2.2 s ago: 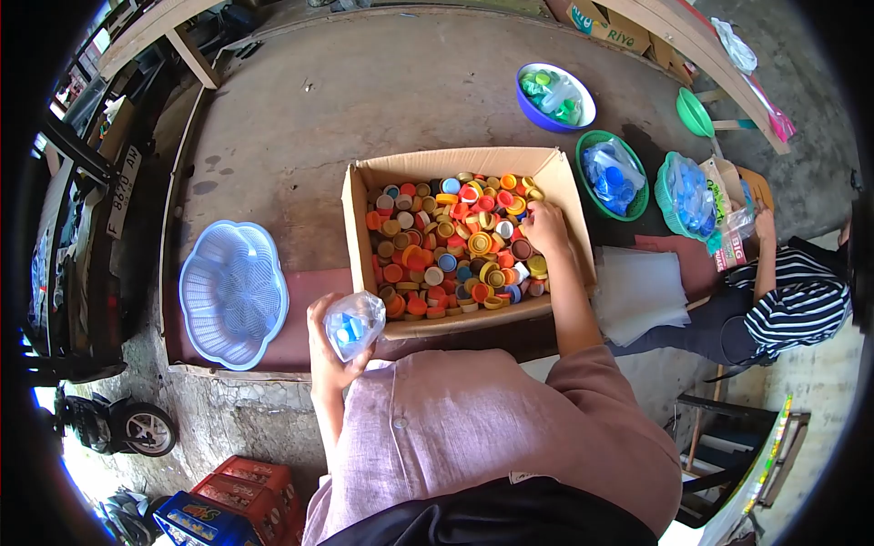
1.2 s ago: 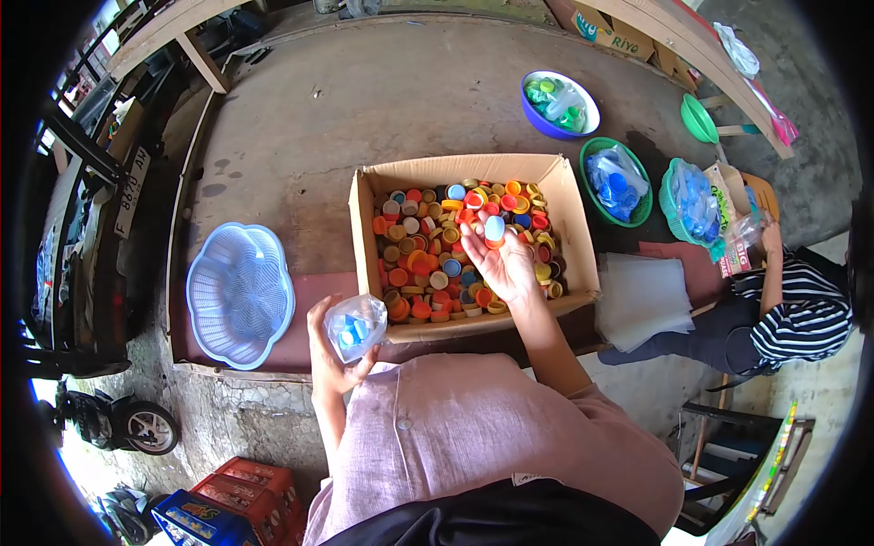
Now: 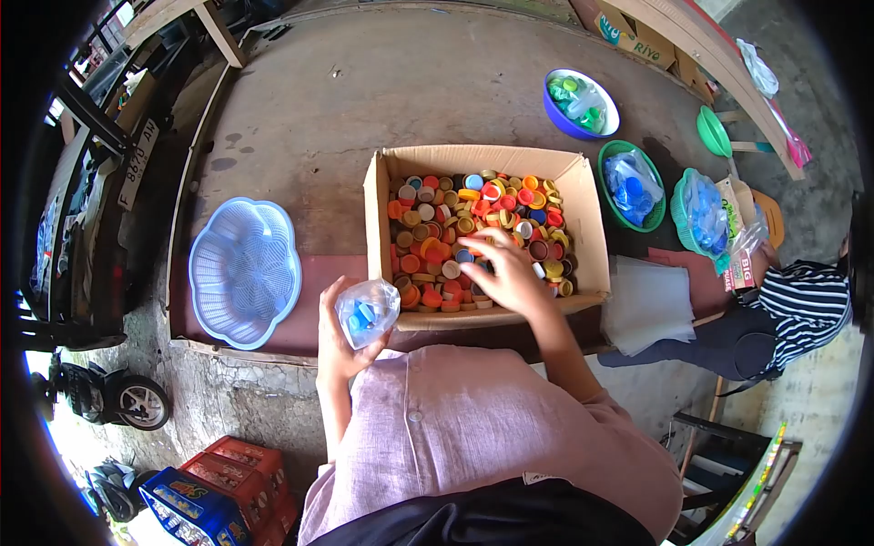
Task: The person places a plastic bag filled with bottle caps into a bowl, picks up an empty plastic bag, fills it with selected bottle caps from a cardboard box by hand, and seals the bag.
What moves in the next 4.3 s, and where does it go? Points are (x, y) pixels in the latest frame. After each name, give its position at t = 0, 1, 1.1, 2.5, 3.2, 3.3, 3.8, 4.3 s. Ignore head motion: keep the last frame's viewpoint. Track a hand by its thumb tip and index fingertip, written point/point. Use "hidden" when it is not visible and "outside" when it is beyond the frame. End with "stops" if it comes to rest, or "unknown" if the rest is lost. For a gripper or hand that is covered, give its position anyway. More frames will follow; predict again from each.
light blue bottle cap: hidden hidden hidden (561, 231) (555, 243) (554, 245) (550, 253) (559, 210)
right hand: (463, 264)/(465, 243) (380, 301)/(379, 281) (465, 247)/(474, 223) (558, 235)/(563, 229) (534, 244)/(540, 240) (549, 253)/(561, 252) (547, 253)/(556, 246) (554, 219)/(563, 202)

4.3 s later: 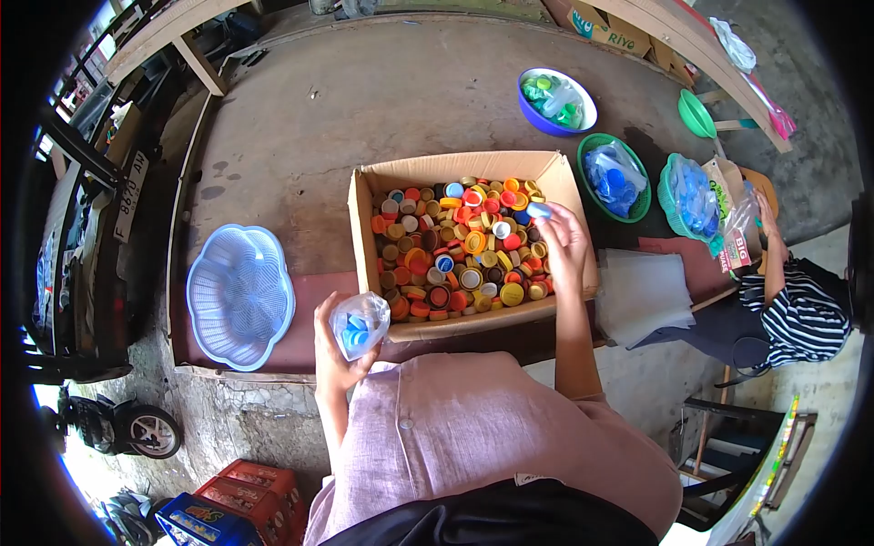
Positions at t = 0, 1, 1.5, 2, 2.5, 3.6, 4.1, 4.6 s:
light blue bottle cap: hidden hidden (513, 265) (518, 259) (532, 242) hidden hidden hidden
white bottle cap: hidden hidden hidden hidden hidden hidden (491, 290) (525, 252)
right hand: (533, 219)/(542, 201) (524, 278)/(518, 268) (511, 267)/(517, 255) (511, 268)/(518, 249) (521, 248)/(531, 225) (538, 272)/(533, 268) (502, 284)/(502, 276) (525, 255)/(524, 245)

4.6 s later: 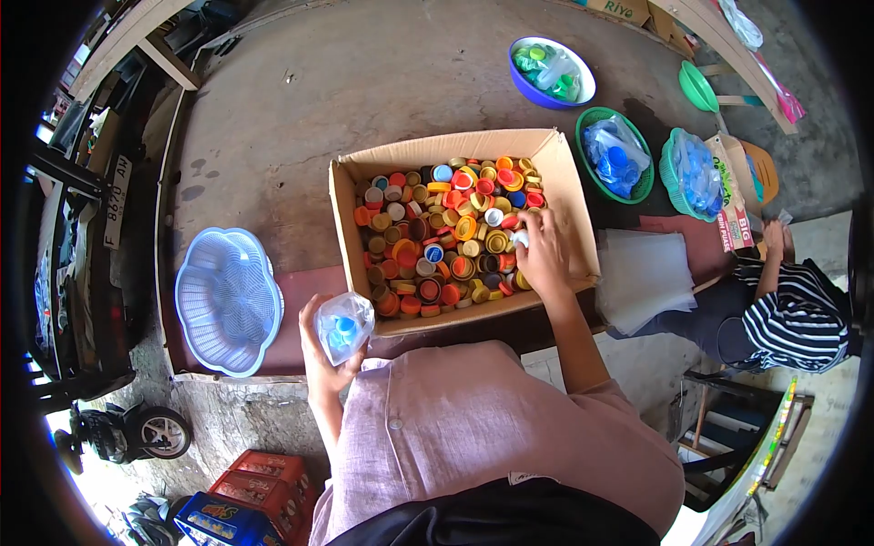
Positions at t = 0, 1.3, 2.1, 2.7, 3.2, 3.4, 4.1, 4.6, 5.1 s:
light blue bottle cap: hidden hidden hidden hidden hidden hidden hidden (481, 262) (511, 233)
right hand: (520, 242)/(520, 232) (434, 262)/(440, 243) (443, 261)/(443, 248) (418, 272)/(434, 238) (384, 319)/(384, 286) (472, 273)/(494, 263) (479, 282)/(484, 270) (485, 267)/(493, 260) (511, 238)/(510, 224)

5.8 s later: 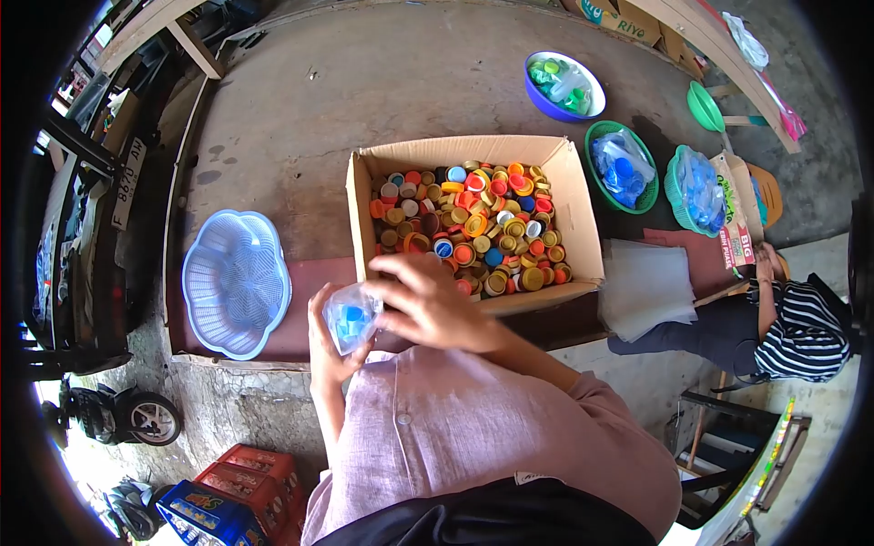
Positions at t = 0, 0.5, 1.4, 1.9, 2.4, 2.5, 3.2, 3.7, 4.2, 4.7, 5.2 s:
right hand: (385, 305)/(380, 283) (493, 239)/(480, 222) (468, 262)/(475, 235) (365, 318)/(366, 283) (484, 290)/(473, 275) (474, 294)/(469, 274) (482, 259)/(485, 254) (483, 245)/(477, 232) (505, 214)/(505, 202) (499, 254)/(484, 247) (528, 239)/(528, 240)

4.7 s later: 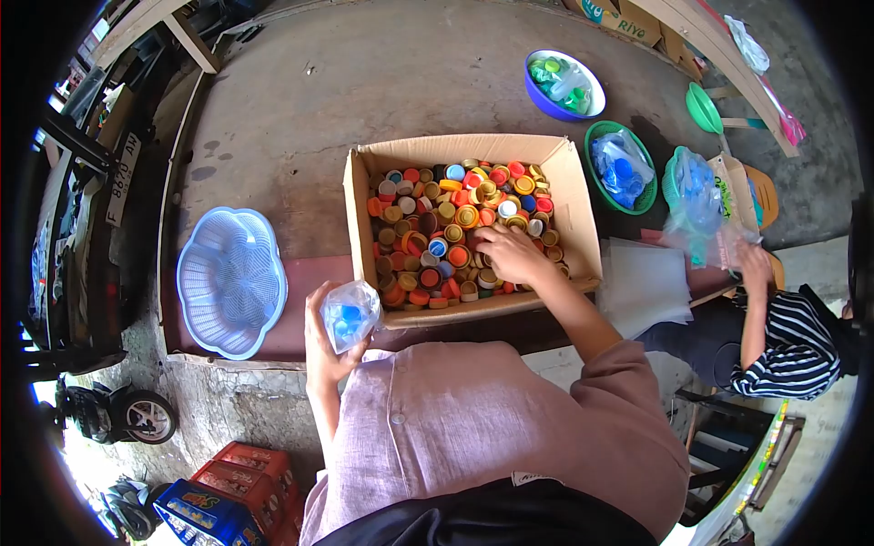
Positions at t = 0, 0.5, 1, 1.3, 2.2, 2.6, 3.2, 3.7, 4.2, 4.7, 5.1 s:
light blue bottle cap: hidden hidden hidden hidden hidden hidden hidden (503, 222) (531, 213) (523, 223) hidden
right hand: (497, 253)/(482, 246) (527, 239)/(526, 240) (499, 259)/(495, 239) (500, 259)/(500, 245) (360, 328)/(354, 299) (507, 223)/(521, 216) (501, 230)/(511, 216) (501, 228)/(507, 210) (520, 214)/(531, 201) (512, 223)/(525, 208) (363, 329)/(362, 308)

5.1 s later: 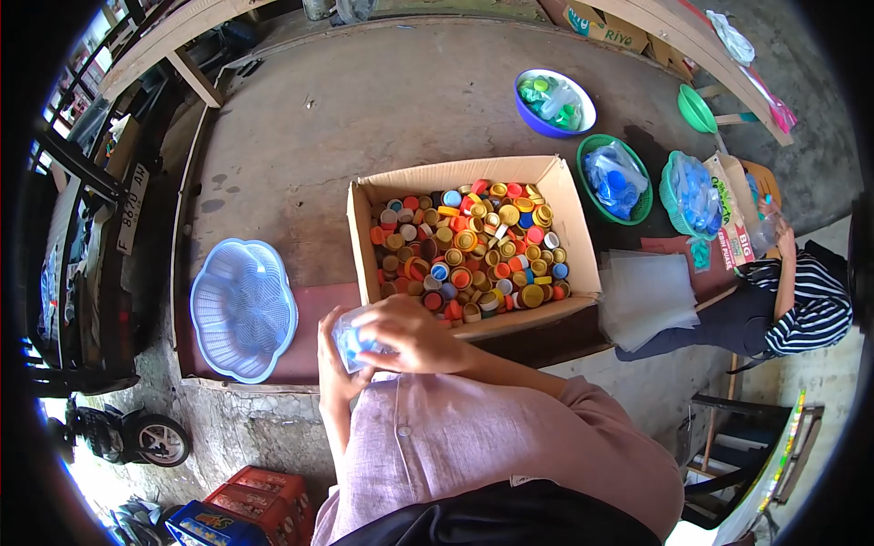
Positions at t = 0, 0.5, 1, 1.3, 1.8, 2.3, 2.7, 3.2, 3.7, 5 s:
clear plastic bag of blue caps: (355, 340) (359, 337) (360, 333) (359, 332) (357, 334) (357, 335) (361, 336) (351, 356) (487, 304) (554, 320)
light blue bottle cap: hidden hidden hidden hidden (497, 206) (522, 207) (408, 313) hidden hidden hidden
left hand: (382, 352)/(336, 305) (378, 349)/(336, 303) (379, 345)/(338, 300) (381, 346)/(337, 299) (378, 345)/(335, 300) (376, 349)/(336, 302) (381, 348)/(340, 303) (379, 361)/(329, 316) (427, 379)/(350, 303) (555, 315)/(551, 309)
right hand: (369, 351)/(367, 331) (462, 208)/(467, 194) (482, 304)/(468, 279) (500, 211)/(502, 209) (502, 216)/(507, 197) (509, 222)/(513, 197) (413, 324)/(410, 295) (365, 358)/(363, 349) (500, 313)/(494, 288) (581, 236)/(581, 240)

